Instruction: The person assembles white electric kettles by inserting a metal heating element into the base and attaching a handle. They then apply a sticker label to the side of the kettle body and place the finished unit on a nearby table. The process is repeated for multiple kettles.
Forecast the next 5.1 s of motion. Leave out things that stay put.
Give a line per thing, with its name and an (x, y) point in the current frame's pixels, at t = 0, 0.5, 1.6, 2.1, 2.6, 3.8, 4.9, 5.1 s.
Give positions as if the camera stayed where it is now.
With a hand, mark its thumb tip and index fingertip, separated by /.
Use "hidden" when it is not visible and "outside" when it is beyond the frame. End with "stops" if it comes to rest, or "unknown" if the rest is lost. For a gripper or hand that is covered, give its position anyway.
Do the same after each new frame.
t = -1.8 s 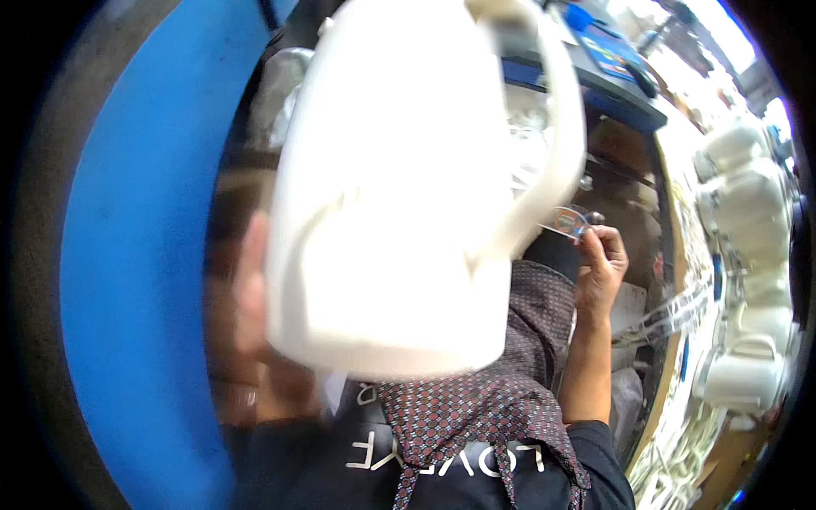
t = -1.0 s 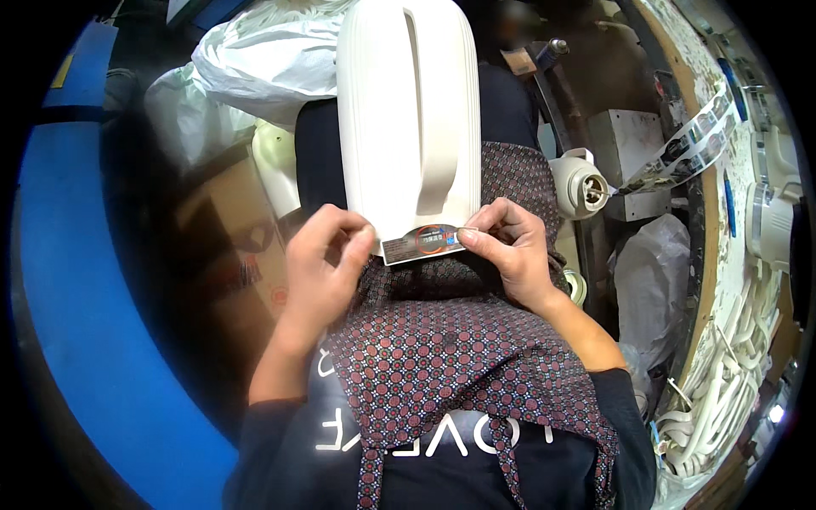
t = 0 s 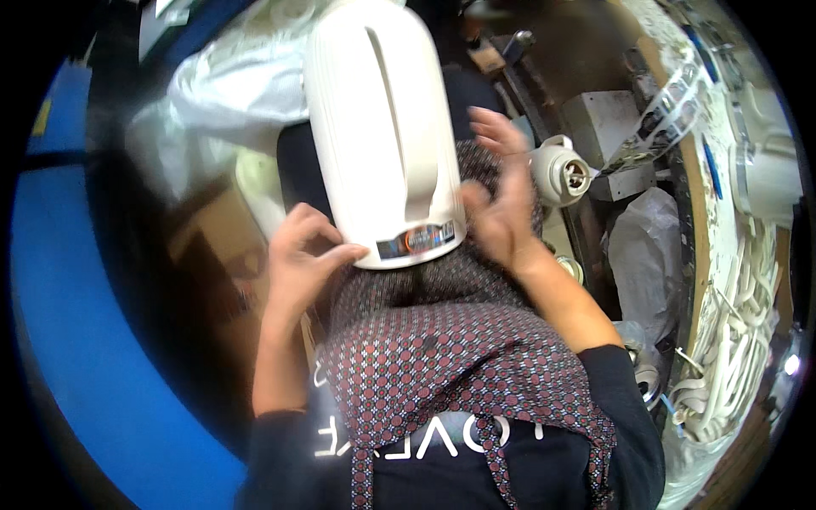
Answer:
white kettle body (first): (383, 134) (383, 167) (413, 143) (408, 160) (405, 159) (469, 162) (454, 170) (457, 171)
translucent sealing ring (first): hidden hidden hidden (301, 25) (538, 128) (587, 143) hidden hidden
left hand: (354, 243)/(332, 235) (259, 92)/outside (409, 169)/(375, 112) (404, 178)/(379, 168) (417, 229)/(364, 96) (511, 215)/(383, 14) (526, 243)/(538, 117) (533, 248)/(548, 140)
right hand: (431, 180)/(465, 127) (384, 62)/(413, 24) unknown

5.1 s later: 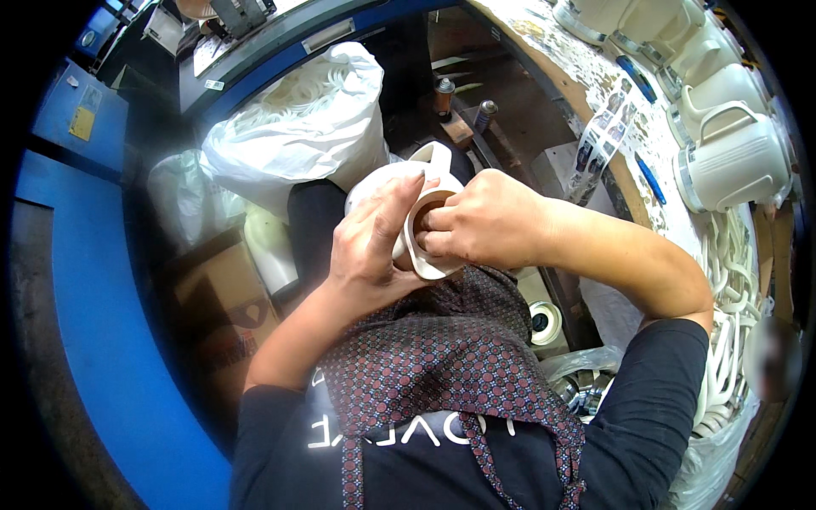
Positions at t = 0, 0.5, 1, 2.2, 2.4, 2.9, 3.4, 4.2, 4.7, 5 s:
white kettle body (first): (402, 214) (312, 160) outside outside stops
white kettle body (second): outside outside outside (261, 138) (330, 208) (362, 189) (374, 224) (353, 254) (349, 234) (322, 228)
chrome and white kettle base: hidden hidden hidden hidden hidden hidden hidden (609, 393) (548, 222) (433, 197)
left hand: (455, 259)/(432, 179) (241, 114)/(241, 117) (192, 11)/(195, 5) (188, 248)/(175, 204) (198, 195)/(219, 176) (253, 80)/(270, 72) (256, 174)/(269, 168) (239, 227)/(256, 213) (229, 251)/(253, 224) (235, 252)/(251, 229)
right hand: (456, 243)/(442, 242) (467, 254)/(439, 168) outside (342, 122)/(317, 80) (411, 191)/(386, 169) (607, 405)/(617, 409) (606, 378)/(619, 368) (601, 392)/(616, 380) (552, 269)/(580, 212) (428, 277)/(462, 188)

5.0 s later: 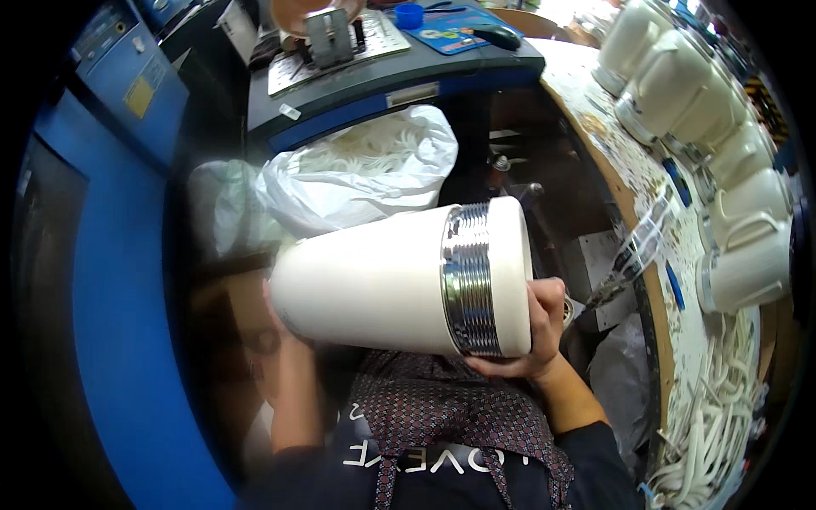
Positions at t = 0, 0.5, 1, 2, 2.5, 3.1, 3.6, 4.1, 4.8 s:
white kettle body (second): (376, 280) (412, 243) (465, 248) (463, 241) (497, 259) (419, 303) (406, 290) (423, 297) (415, 306)
chrome and white kettle base: (487, 277) (453, 230) (536, 199) hidden hidden hidden hidden hidden hidden
white U-shaped carrying handle: hidden hidden hidden hidden hidden (548, 166) (436, 173) (393, 188) (388, 164)
left hand: (271, 275)/(292, 257) (261, 241)/(268, 213) (296, 235)/(302, 191) (405, 199)/(373, 200) (465, 241)/(439, 239) (400, 347)/(365, 327) (403, 373)/(360, 350) (379, 260)/(381, 222) (352, 224)/(385, 237)
right hand: (466, 344)/(517, 276) (491, 293)/(501, 241) (539, 269)/(570, 217) (722, 340)/(722, 336) unknown

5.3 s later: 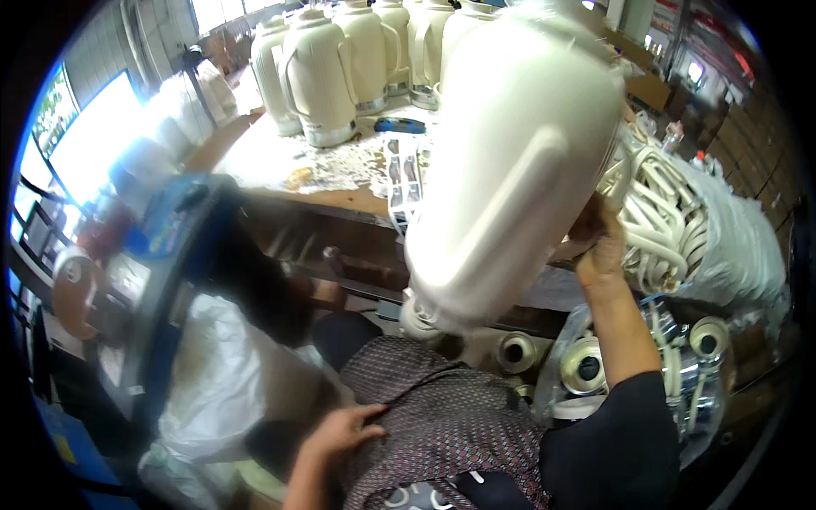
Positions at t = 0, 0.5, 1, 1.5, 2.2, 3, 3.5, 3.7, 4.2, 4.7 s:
white kettle body (second): (516, 166) (502, 84) (489, 70) stops
white kettle body (third): outside outside outside outside outside (233, 455) (264, 428) (205, 413) (280, 402) (283, 392)
dark printed sticker (second): hidden hidden hidden hidden hidden hidden (247, 317) (241, 293) (323, 430) (296, 461)
chrome and white kettle base: (440, 303) (497, 154) (481, 123) stops
left hand: (373, 423)/(377, 405) (358, 416)/(350, 410) (357, 411)/(351, 405) (354, 404)/(346, 401) (324, 496)/(314, 498) (308, 502)/(293, 508) (346, 485)/(325, 472) (233, 445)/(214, 437) (225, 452)/(205, 441) (277, 448)/(250, 436)
right hand: (582, 193)/(569, 187) (510, 87)/(514, 91) (446, 130)/(459, 111) (399, 150)/(402, 143) (421, 270)/(413, 266) (268, 359)/(257, 343) (285, 372)/(262, 307) (270, 362)/(246, 310) (341, 426)/(316, 431) (331, 455)/(295, 448)

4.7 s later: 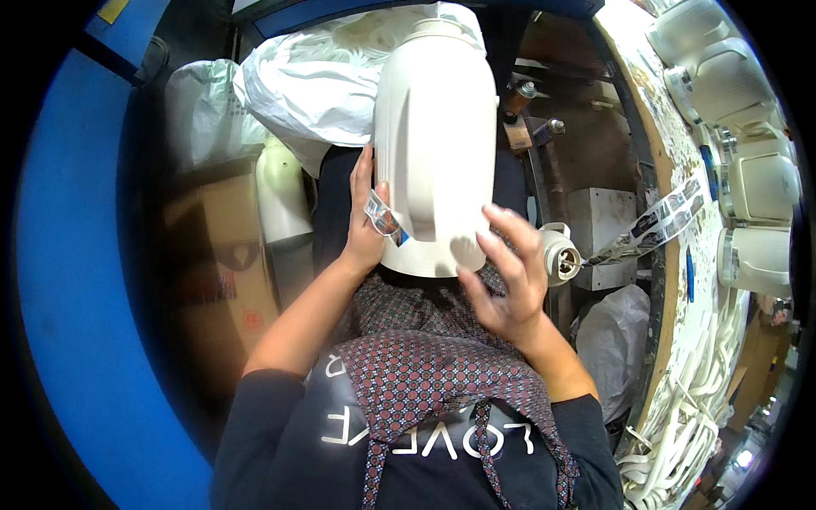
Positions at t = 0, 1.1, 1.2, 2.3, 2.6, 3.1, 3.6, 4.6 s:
white kettle body (third): (433, 150) (444, 165) (443, 165) (461, 128) (417, 203) (460, 243) (478, 247) (361, 98)
dark printed sticker (second): (385, 218) (444, 259) (443, 258) hidden hidden hidden hidden hidden
small white plastic moulding scrap: hidden hidden hidden hidden (312, 12) (481, 62) (472, 160) hidden
left hand: (390, 189)/(375, 146) (416, 265)/(401, 277) (416, 265)/(400, 276) (413, 230)/(374, 166) (309, 112)/(341, 20) (502, 165)/(495, 32) (496, 194)/(519, 59) (471, 189)/(457, 125)
right hand: (455, 272)/(464, 237) (468, 264)/(480, 268) (467, 263)/(479, 267) (430, 202)/(482, 140) (503, 301)/(514, 250) (433, 207)/(496, 118) (467, 203)/(512, 195) unknown

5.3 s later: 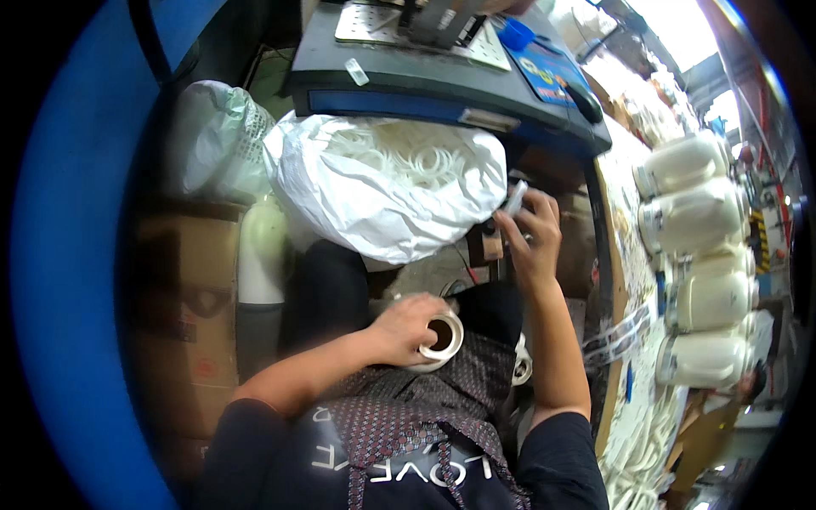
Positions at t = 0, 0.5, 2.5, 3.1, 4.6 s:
white kettle body (first): outside outside outside (218, 82) (413, 318)
white kettle body (third): (430, 338) (519, 388) (633, 14) outside outside
translucent sealing ring (second): (516, 199) (546, 385) hidden hidden hidden
left hand: (435, 359)/(431, 342) (513, 423)/(546, 326) outside (192, 181)/(196, 168) (318, 222)/(336, 188)
right hand: (494, 222)/(504, 216) (532, 404)/(547, 387) (612, 79)/(615, 65) outside (468, 334)/(471, 316)

